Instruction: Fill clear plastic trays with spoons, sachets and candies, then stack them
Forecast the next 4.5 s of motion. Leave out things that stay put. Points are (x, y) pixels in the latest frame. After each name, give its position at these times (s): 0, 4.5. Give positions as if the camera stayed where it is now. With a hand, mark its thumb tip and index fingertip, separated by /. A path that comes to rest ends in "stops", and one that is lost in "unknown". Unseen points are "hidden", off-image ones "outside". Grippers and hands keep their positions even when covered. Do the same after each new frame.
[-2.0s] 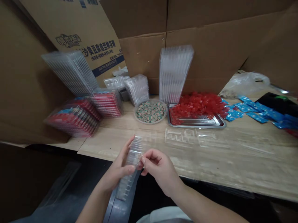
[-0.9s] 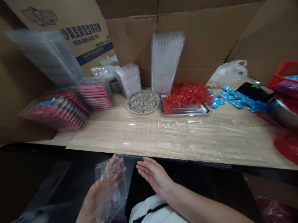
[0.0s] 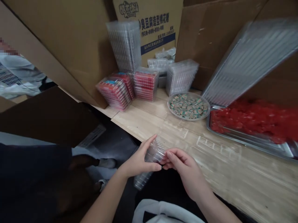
clear plastic tray: (150, 163) (143, 122)
left hand: (161, 167)/(156, 136) (145, 113)/(144, 106)

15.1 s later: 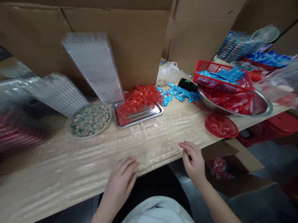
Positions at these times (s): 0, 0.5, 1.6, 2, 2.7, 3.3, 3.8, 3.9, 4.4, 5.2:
left hand: (136, 173)/(140, 164) (120, 169)/(126, 162) (106, 172)/(106, 162) (144, 160)/(139, 145) (105, 158)/(99, 146) (60, 166)/(57, 156) (65, 165)/(63, 161) stops
right hand: (185, 151)/(178, 146) (168, 147)/(162, 143) (154, 147)/(150, 135) (156, 145)/(154, 135) (157, 143)/(155, 134) (157, 142)/(154, 134) (161, 141)/(159, 134) (162, 141)/(160, 134) (186, 133)/(183, 126) (109, 164)/(103, 151)

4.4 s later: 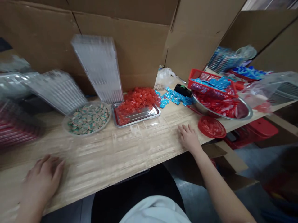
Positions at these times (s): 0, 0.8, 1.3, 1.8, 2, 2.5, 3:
left hand: (62, 163)/(61, 159) (62, 162)/(59, 158) (42, 175)/(42, 162) (96, 175)/(95, 161) (104, 171)/(105, 161) (101, 141)/(102, 134) (88, 119)/(89, 120)
right hand: (181, 132)/(178, 126) (107, 161)/(102, 148) (132, 151)/(123, 141) (170, 151)/(166, 144) (177, 144)/(173, 138) (161, 126)/(157, 124) (162, 128)/(159, 126)

